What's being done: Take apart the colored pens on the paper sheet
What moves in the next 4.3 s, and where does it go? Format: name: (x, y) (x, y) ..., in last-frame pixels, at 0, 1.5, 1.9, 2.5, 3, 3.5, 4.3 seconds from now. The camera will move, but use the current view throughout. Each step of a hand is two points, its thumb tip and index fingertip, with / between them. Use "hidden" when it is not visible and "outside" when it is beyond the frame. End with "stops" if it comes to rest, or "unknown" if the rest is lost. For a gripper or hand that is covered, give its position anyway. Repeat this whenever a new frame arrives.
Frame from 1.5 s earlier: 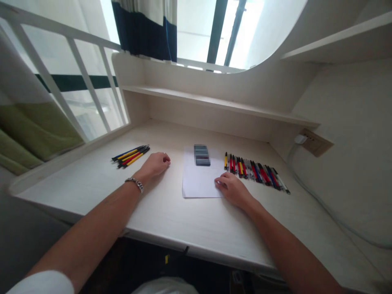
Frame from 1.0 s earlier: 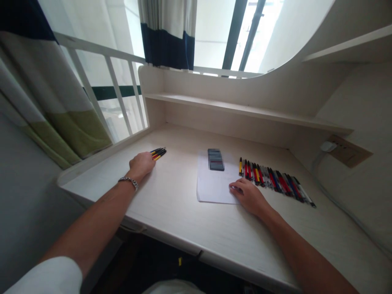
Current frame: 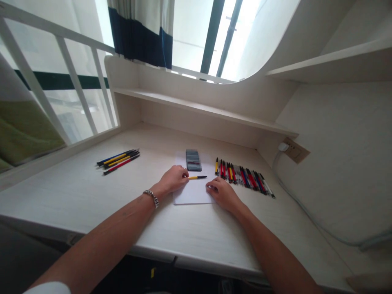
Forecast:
left hand: (187, 178)/(188, 179) (193, 179)/(193, 180) (193, 178)/(193, 180) (193, 177)/(193, 179) (193, 178)/(195, 178) (190, 178)/(193, 177) (186, 182)/(197, 177)
right hand: (208, 189)/(205, 188) (202, 178)/(201, 186) (201, 175)/(200, 177) (202, 174)/(201, 183) (201, 177)/(201, 180) (200, 179)/(199, 177) (200, 180)/(198, 178)

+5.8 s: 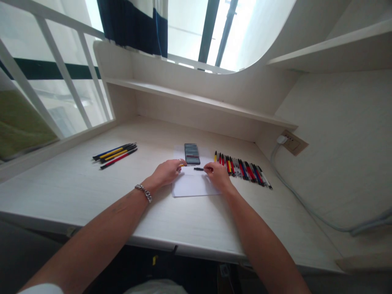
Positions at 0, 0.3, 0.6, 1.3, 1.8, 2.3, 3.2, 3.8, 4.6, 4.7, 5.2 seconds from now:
yellow pen barrel: (183, 166) (184, 166) (186, 168) (185, 166) (192, 172) (192, 171) (196, 173) (196, 179) (191, 165) (192, 166) (194, 168)
thin ink refill: (190, 167) (192, 167) (195, 169) (199, 172) hidden hidden hidden (200, 172) stops
left hand: (181, 169)/(186, 166) (182, 170)/(187, 167) (183, 170)/(189, 168) (184, 168)/(187, 166) (191, 171)/(197, 174) (188, 170)/(192, 171) (192, 174)/(193, 172) (185, 170)/(188, 170) (192, 169)/(191, 169) stops
right hand: (206, 170)/(202, 170) (204, 172)/(200, 172) (202, 168)/(199, 167) (208, 173)/(205, 175) (195, 166)/(192, 173) (199, 174)/(194, 173) (204, 174)/(199, 173) (209, 176)/(206, 175) (200, 172)/(199, 174) (199, 173)/(200, 175) (204, 167)/(202, 168)

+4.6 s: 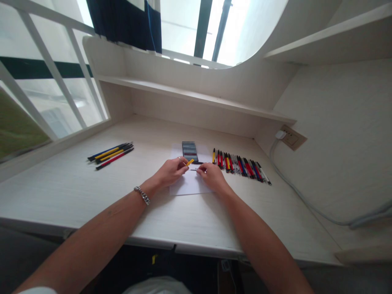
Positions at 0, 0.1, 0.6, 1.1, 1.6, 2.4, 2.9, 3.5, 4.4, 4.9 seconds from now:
thin ink refill: (195, 170) (196, 170) (197, 170) (198, 170) (198, 170) (197, 161) (198, 162) (196, 164) (191, 163) (193, 164)
small pen spring: (198, 169) (198, 169) (198, 169) (198, 169) (198, 169) (198, 169) (198, 169) (201, 165) (206, 160) (203, 162)
right hand: (198, 170)/(197, 171) (197, 171)/(198, 173) (202, 164)/(200, 166) (198, 166)/(195, 166) (205, 170)/(204, 169) (207, 163)/(204, 164) (210, 162)/(206, 164) (201, 162)/(199, 159) (208, 161)/(205, 160) (207, 163)/(203, 163)

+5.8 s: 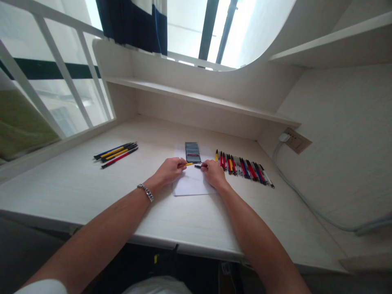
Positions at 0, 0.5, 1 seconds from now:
black pen grip and tip: (200, 167) (210, 161) (206, 164)
right hand: (204, 167)/(201, 167) (215, 162)/(210, 161) (211, 164)/(206, 163)

